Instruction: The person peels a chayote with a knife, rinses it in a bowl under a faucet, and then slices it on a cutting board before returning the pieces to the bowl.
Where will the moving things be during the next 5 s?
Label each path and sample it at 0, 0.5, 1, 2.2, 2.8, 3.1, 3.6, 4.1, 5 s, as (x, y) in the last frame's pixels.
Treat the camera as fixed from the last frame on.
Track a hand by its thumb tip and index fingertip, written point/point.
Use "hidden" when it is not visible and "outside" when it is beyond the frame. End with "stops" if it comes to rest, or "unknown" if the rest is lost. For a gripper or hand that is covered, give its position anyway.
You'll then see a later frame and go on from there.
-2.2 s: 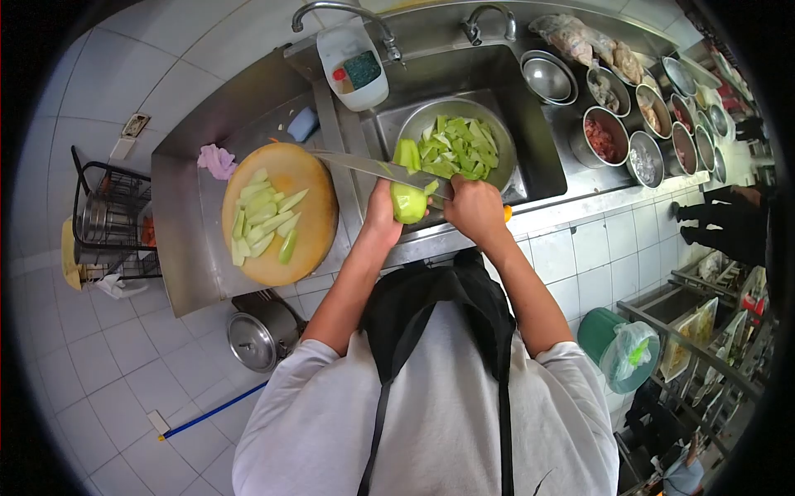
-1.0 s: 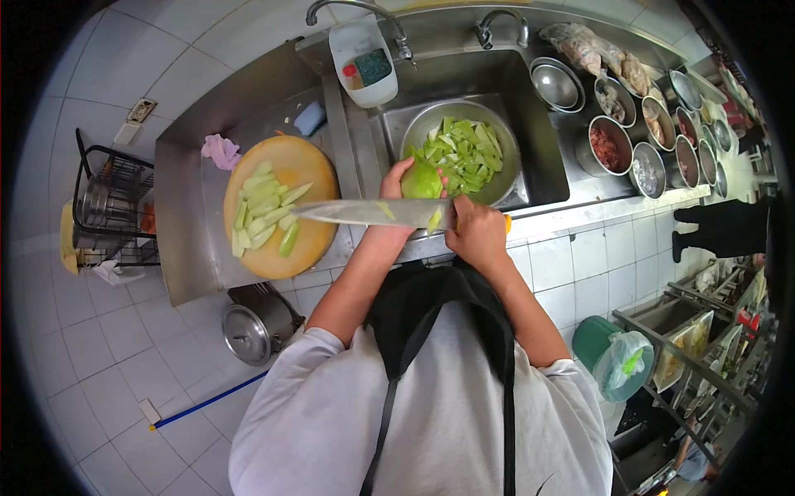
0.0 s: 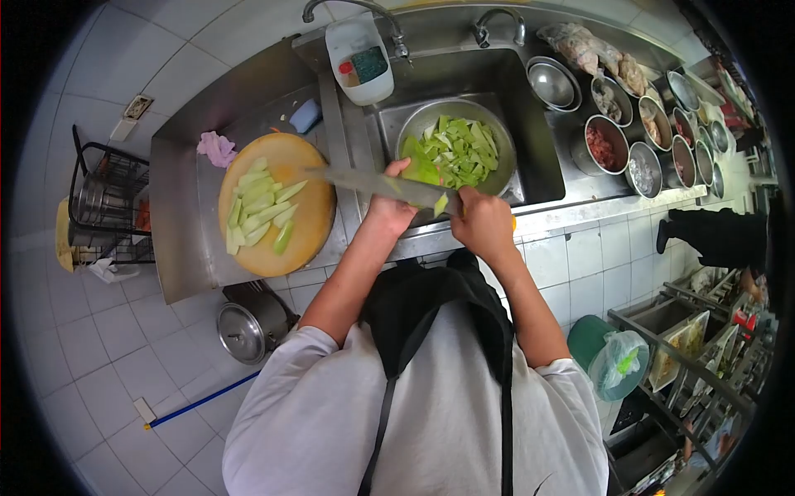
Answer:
large knife with orange handle: (410, 192) (442, 165) (431, 169) (445, 164) (447, 166) (446, 173) (438, 167) (423, 167) (472, 143)
left hand: (403, 158)/(425, 160) (396, 154)/(415, 157) (402, 155)/(422, 159) (404, 147)/(426, 149) (393, 141)/(413, 141) (407, 141)/(426, 146) (410, 144)/(431, 146) (420, 142)/(439, 146) (425, 167)/(445, 167)
right hand: (457, 204)/(465, 206) (474, 195)/(482, 195) (463, 187)/(470, 185) (475, 185)/(482, 184) (484, 195)/(492, 190) (475, 193)/(481, 190) (479, 183)/(485, 181) (473, 184)/(480, 181) (491, 177)/(492, 181)

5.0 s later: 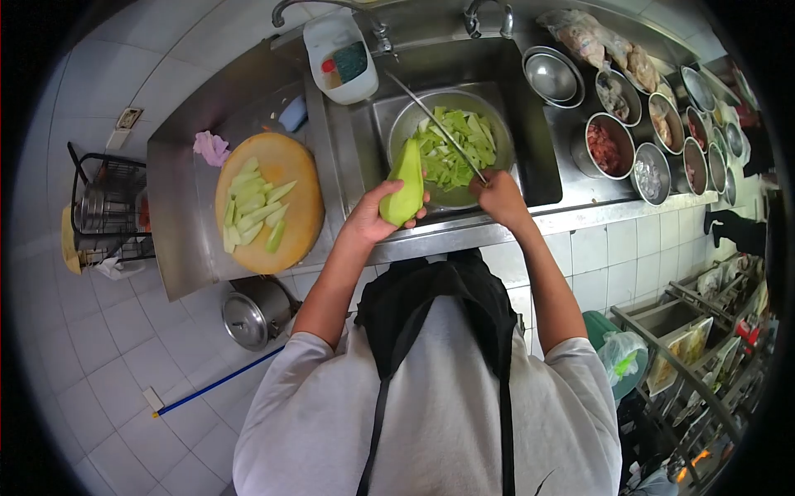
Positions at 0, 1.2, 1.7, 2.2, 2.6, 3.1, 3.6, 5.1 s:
large knife with orange handle: (456, 146) (483, 143) (476, 170) (447, 171) (494, 192) (457, 171) (500, 201) (432, 183)
peeled green chayote: (402, 186) (375, 183) (334, 216) (440, 223) (380, 267) (431, 211) hidden (432, 162)
grey refrigerator door: hidden (228, 487) (228, 487) (228, 487) (228, 487) (228, 487) (228, 487) outside
left hand: (397, 180)/(424, 175) (351, 164)/(382, 160) (324, 204)/(336, 199) (439, 232)/(441, 219) (379, 204)/(374, 193) (415, 225)/(424, 210) (444, 196)/(454, 170) (435, 148)/(446, 159)
right hand: (474, 185)/(477, 187) (482, 195)/(479, 195) (466, 195)/(476, 178) (466, 210)/(483, 162) (500, 237)/(525, 207) (474, 214)/(489, 180) (511, 242)/(534, 219) (552, 429)/(554, 433)

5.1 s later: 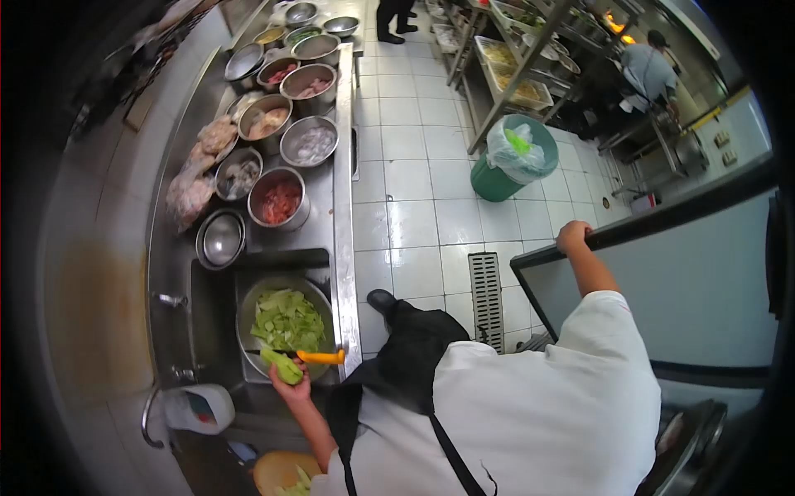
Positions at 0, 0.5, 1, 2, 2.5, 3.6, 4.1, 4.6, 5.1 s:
large knife with orange handle: (298, 356) (298, 356) (298, 356) (289, 344) (295, 329) (321, 424) (334, 440) stops
peeled green chayote: (283, 366) (283, 392) (290, 401) (280, 434) (291, 394) (311, 482) (313, 483) (315, 473) (315, 470)
grey refrigerator door: (677, 291) (689, 309) (663, 319) (635, 479) outside outside hidden hidden hidden
left hand: (272, 362)/(283, 353) (270, 390)/(279, 379) (278, 396)/(288, 386) (281, 425)/(272, 413) (309, 392)/(288, 393) (317, 470)/(312, 484) (327, 474)/(313, 483) (321, 472)/(311, 477) (316, 470)/(316, 467)
right hand: (569, 240)/(575, 235) (528, 327)/(540, 320) (508, 401)/(516, 404) (327, 383)/(329, 370) (339, 349)/(327, 334) (340, 449)/(335, 436) (354, 469)/(351, 456) (353, 470)/(350, 459) (355, 473)/(351, 463)

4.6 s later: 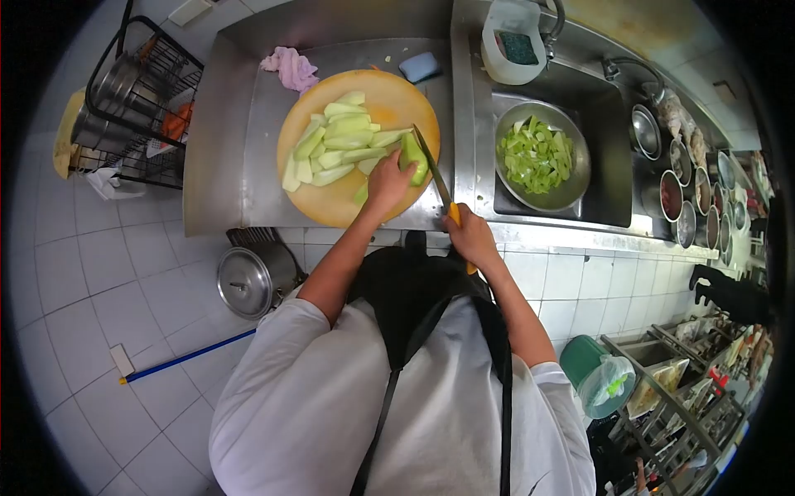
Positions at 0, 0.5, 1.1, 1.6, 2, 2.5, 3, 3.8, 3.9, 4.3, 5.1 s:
large knife with orange handle: (441, 188) (442, 187) (429, 170) (429, 164) (421, 160) (423, 161) (424, 164) (419, 162) (417, 162) (415, 162) (411, 166)
left hand: (413, 166)/(396, 149) (418, 161)/(409, 159) (418, 160)/(410, 157) (421, 162)/(416, 164) (398, 142)/(400, 133) (404, 149)/(398, 133) (418, 166)/(405, 153) (416, 169)/(406, 155) (414, 167)/(404, 154) (408, 167)/(394, 151) (402, 166)/(395, 155)
right hand: (446, 219)/(457, 216) (446, 221)/(457, 217) (435, 212)/(446, 207) (428, 197)/(438, 197) (429, 199)/(437, 200) (429, 197)/(437, 199) (431, 202)/(438, 201) (428, 200)/(432, 197) (425, 199)/(430, 196) (423, 193)/(431, 195) (423, 204)/(427, 200)

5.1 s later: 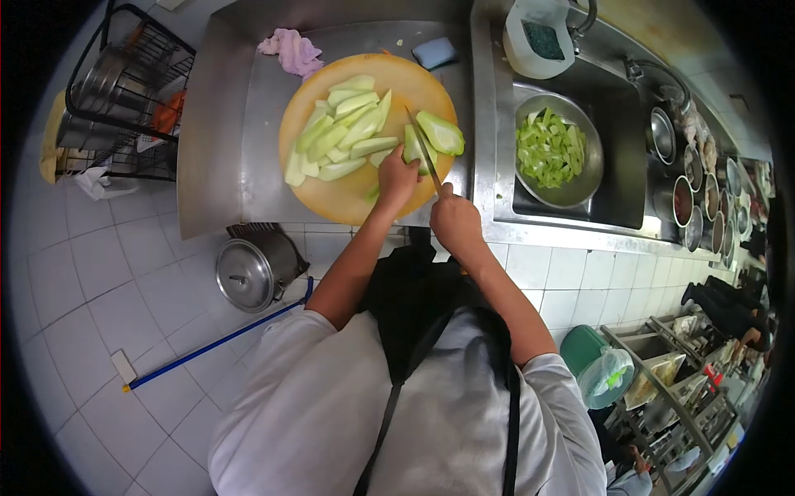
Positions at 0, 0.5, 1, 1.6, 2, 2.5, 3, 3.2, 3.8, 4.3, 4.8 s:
large knife with orange handle: (429, 161) (425, 163) (421, 155) (416, 163) (404, 207) (395, 232) (398, 228) (402, 230) (396, 241) (386, 236) (366, 226)
peeled green chayote: (419, 149) (417, 148) (412, 147) (374, 154) (328, 217) (342, 212) (343, 214) (344, 213) (345, 211) (345, 206) (337, 198)
left hand: (418, 161)/(410, 148) (419, 161)/(414, 157) (417, 161)/(404, 151) (391, 164)/(374, 149) (338, 226)/(329, 212) (340, 222)/(332, 213) (343, 224)/(337, 218) (342, 223)/(338, 218) (342, 222)/(340, 219) (341, 220)/(337, 218) (340, 211)/(338, 210)
right hand: (443, 204)/(447, 200) (442, 204)/(445, 202) (431, 193)/(435, 188) (432, 201)/(441, 200) (433, 227)/(440, 224) (415, 250)/(427, 258) (416, 248)/(427, 254) (420, 247)/(431, 253) (407, 253)/(416, 259) (406, 251)/(417, 248) (394, 250)/(399, 246)

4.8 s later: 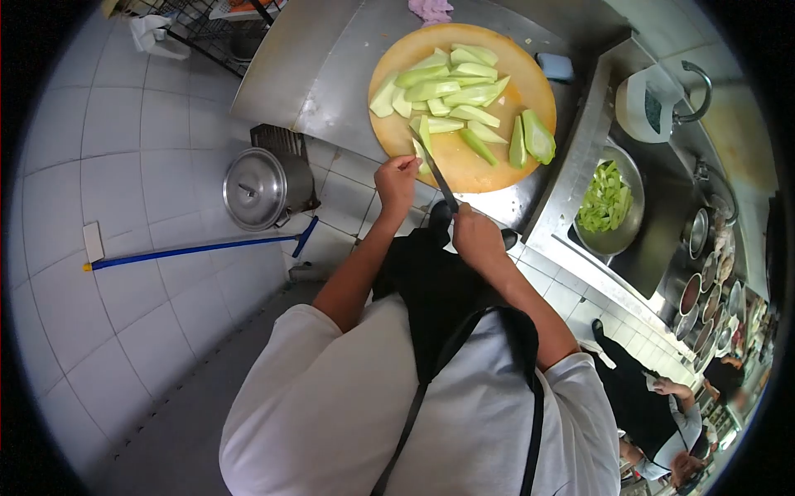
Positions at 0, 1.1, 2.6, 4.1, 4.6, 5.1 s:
large knife with orange handle: (443, 186) (473, 191) (465, 194) (471, 226) (465, 244) (468, 255)
peeled green chayote: (421, 146) (395, 159) (431, 122) hidden hidden hidden
left hand: (417, 160)/(413, 159) (389, 144)/(394, 148) (413, 154)/(417, 145) (469, 159)/(484, 153) (514, 144)/(530, 138) (492, 167)/(505, 157)
right hand: (461, 221)/(466, 220) (486, 221)/(492, 223) (450, 225)/(451, 235) (446, 251)/(439, 260) (445, 263)/(435, 272) (444, 275)/(435, 282)

